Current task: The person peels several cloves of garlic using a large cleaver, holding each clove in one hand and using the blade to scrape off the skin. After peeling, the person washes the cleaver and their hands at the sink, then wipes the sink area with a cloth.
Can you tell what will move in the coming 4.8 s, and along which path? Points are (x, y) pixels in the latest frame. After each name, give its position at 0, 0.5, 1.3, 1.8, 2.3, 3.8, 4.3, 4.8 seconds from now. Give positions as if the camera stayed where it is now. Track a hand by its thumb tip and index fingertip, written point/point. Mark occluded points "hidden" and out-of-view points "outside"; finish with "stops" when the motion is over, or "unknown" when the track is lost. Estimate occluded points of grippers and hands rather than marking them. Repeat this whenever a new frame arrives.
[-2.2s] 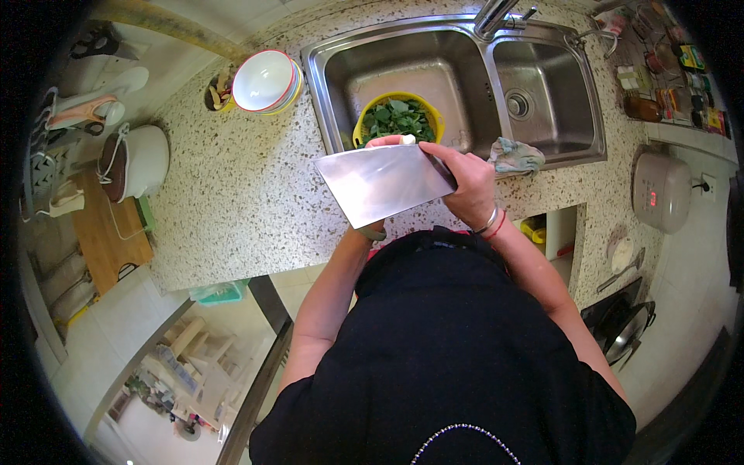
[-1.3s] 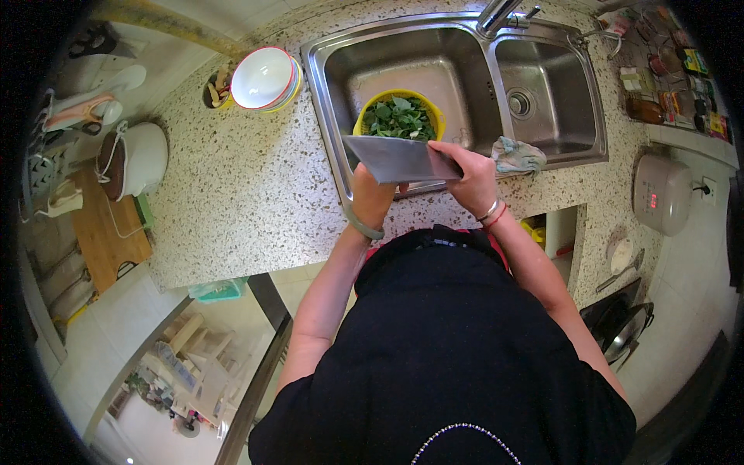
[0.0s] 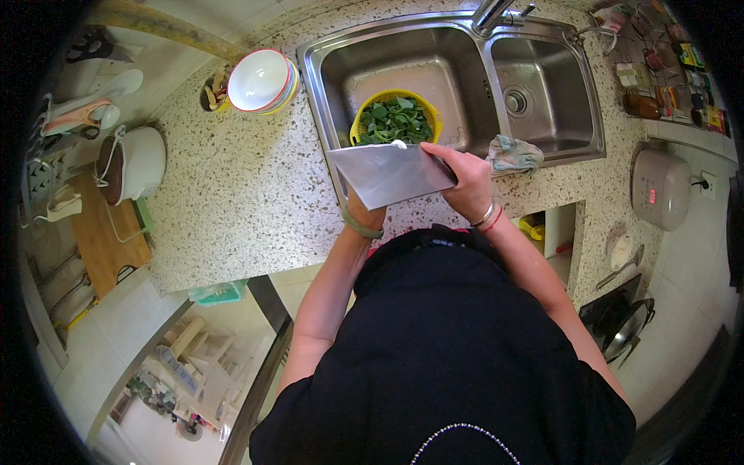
steel cleaver with black handle: (395, 174) (391, 183) (389, 188) (404, 174) (400, 172) (461, 85) stops
garlic clove: (399, 143) (404, 139) (403, 142) (400, 147) hidden (411, 145) (416, 149) (417, 150)
left hand: (394, 165)/(392, 152) (384, 154)/(400, 134) (394, 167)/(400, 144) (383, 157)/(397, 150) (397, 158)/(401, 142) (407, 153)/(408, 143) (419, 157)/(407, 152) (411, 155)/(408, 153)
right hand: (435, 167)/(427, 147) (439, 168)/(429, 143) (431, 174)/(424, 147) (441, 165)/(434, 148) (445, 166)/(435, 146) (423, 153)/(427, 144) stops

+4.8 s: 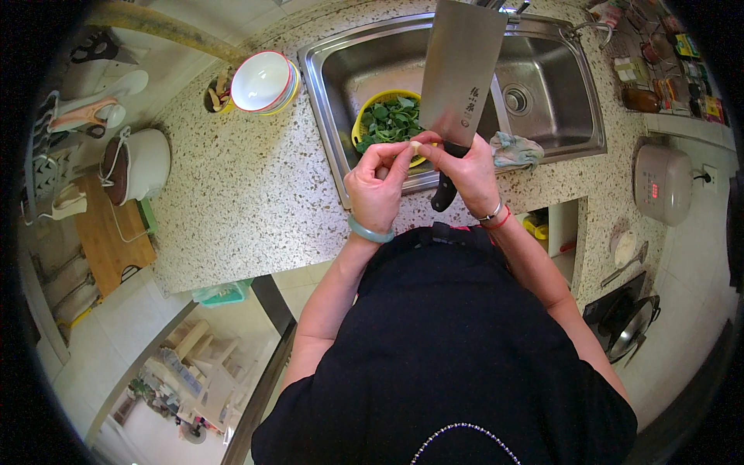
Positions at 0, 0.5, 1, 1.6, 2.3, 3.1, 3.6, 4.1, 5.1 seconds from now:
steel cleaver with black handle: (459, 84) (455, 90) (460, 98) (426, 121) (293, 209) (199, 289) (202, 281) (202, 270) (206, 258)
garlic clove: (415, 145) (416, 151) (415, 156) (380, 180) (309, 272) (226, 314) (225, 303) (224, 295) (224, 288)
left hand: (409, 151)/(406, 149) (399, 148)/(402, 147) (394, 154)/(402, 150) (362, 181)/(373, 175) (301, 276)/(307, 266) (230, 314)/(233, 307) (237, 289)/(244, 286) (239, 284)/(237, 282) (221, 295)/(221, 287)
right hand: (422, 149)/(425, 144) (423, 151)/(422, 148) (420, 157)/(422, 152) (387, 180)/(384, 174) (311, 271)/(309, 262) (226, 315)/(227, 308) (223, 302)/(223, 296) (222, 295)/(224, 288) (224, 289)/(226, 284)

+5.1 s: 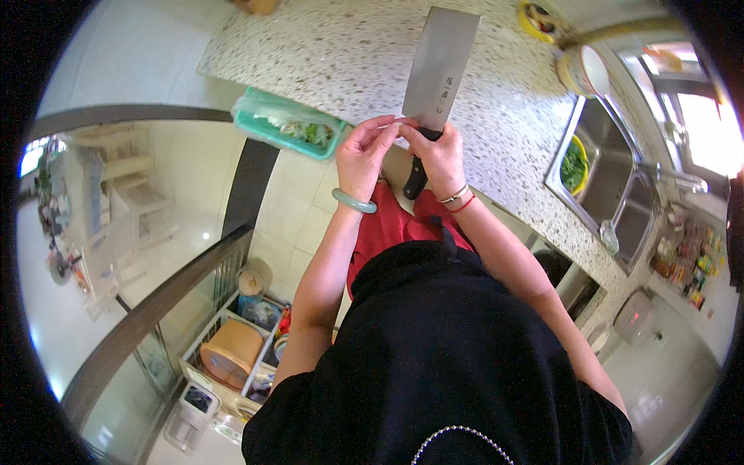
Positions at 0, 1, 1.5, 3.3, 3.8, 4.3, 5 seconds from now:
steel cleaver with black handle: (439, 79) (634, 200) (625, 188) (610, 199) (618, 190) (618, 186) (612, 201)
garlic clove: (401, 126) (600, 199) (610, 184) (618, 195) stops
left hand: (395, 128)/(392, 120) (602, 204)/(598, 196) (613, 187)/(608, 179) (616, 199)/(615, 190) (619, 199)/(616, 197) (624, 196)/(616, 195) (614, 200)/(614, 191)
right hand: (403, 127)/(405, 124) (605, 211)/(605, 210) (616, 209)/(624, 200) (616, 220)/(627, 209) (617, 217)/(624, 210) (617, 213)/(625, 206) (617, 224)/(630, 209)

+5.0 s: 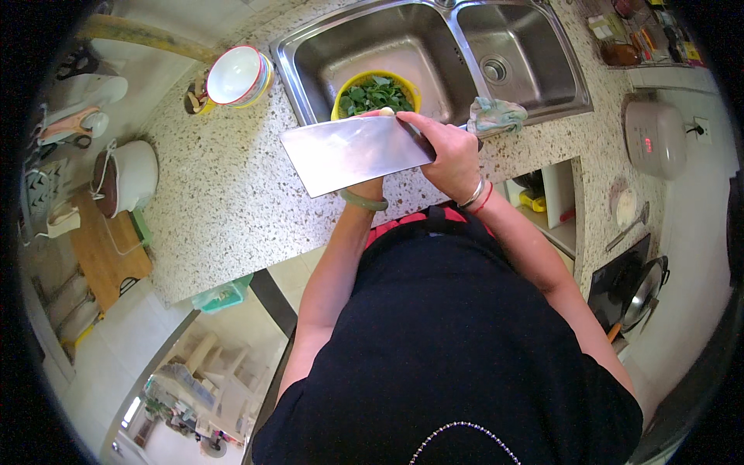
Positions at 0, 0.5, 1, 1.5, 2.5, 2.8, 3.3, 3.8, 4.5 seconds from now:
steel cleaver with black handle: (360, 151) (355, 140) (355, 136) (368, 126) (364, 146) (370, 143) stops
left hand: (382, 129)/(381, 113) (374, 122)/(372, 105) (372, 121)/(369, 108) (374, 116)/(371, 109) (376, 117)/(376, 103) (369, 118)/(372, 109) (374, 124)/(375, 113) (375, 132)/(369, 121) (360, 119)/(373, 103)
right hand: (422, 140)/(404, 114) (412, 129)/(394, 99) (406, 124)/(390, 103) (417, 118)/(403, 98) (413, 129)/(398, 104) (417, 130)/(403, 107) (414, 130)/(399, 109) (415, 129)/(402, 112) (414, 131)/(401, 106)

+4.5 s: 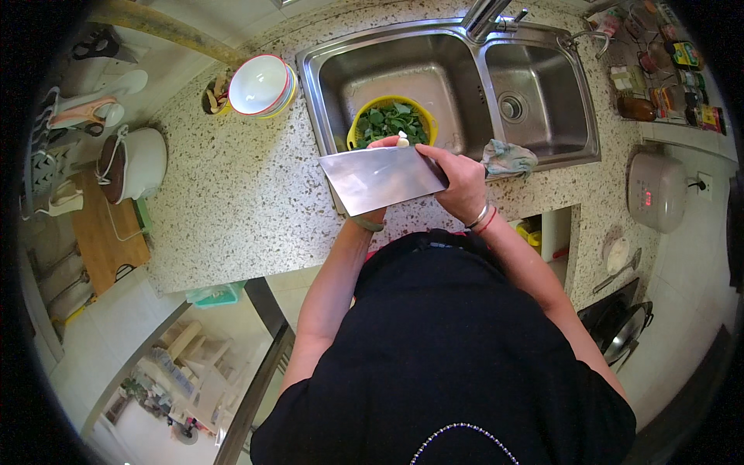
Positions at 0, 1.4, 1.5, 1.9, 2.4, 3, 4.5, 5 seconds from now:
steel cleaver with black handle: (386, 178) (382, 108) (380, 109) (366, 178) (372, 182) (371, 182) (374, 176) (376, 173)
left hand: (381, 155)/(394, 137) (389, 148)/(393, 141) (389, 148)/(393, 141) (374, 155)/(388, 134) (362, 154)/(391, 136) (366, 157)/(390, 138) (374, 157)/(395, 143) (375, 157)/(392, 143)
right hand: (430, 172)/(423, 147) (422, 137)/(418, 111) (423, 138)/(418, 111) (426, 163)/(410, 139) (424, 171)/(413, 145) (427, 174)/(410, 140) (433, 173)/(415, 145) (430, 170)/(409, 140)

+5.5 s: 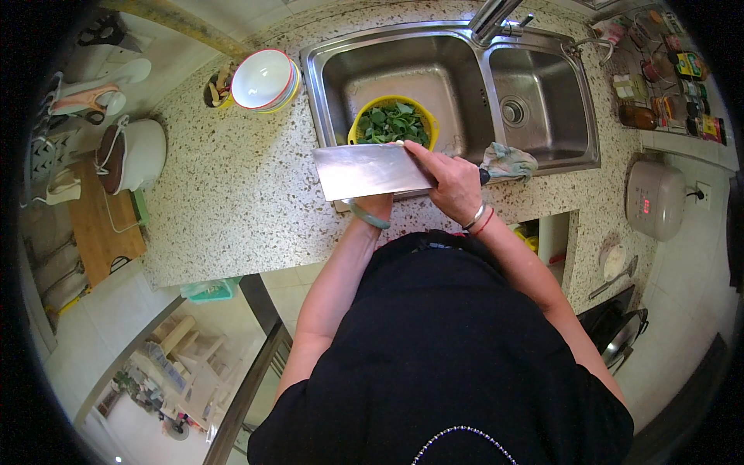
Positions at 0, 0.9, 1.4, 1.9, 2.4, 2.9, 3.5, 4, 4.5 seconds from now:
steel cleaver with black handle: (378, 170) (386, 169) (391, 162) (378, 175) (378, 176) (388, 171) (397, 152) (383, 169) (379, 179)
left hand: (373, 157)/(386, 143) (381, 159)/(390, 146) (391, 157)/(388, 143) (367, 154)/(394, 139) (369, 157)/(393, 139) (390, 159)/(392, 145) (396, 156)/(391, 145) (382, 160)/(389, 140) (376, 158)/(394, 138)
right hand: (429, 171)/(410, 142) (436, 172)/(418, 147) (438, 165)/(425, 143) (434, 174)/(417, 144) (434, 175)/(417, 146) (437, 173)/(424, 147) (441, 160)/(432, 141) (438, 170)/(424, 144) (433, 174)/(419, 148)

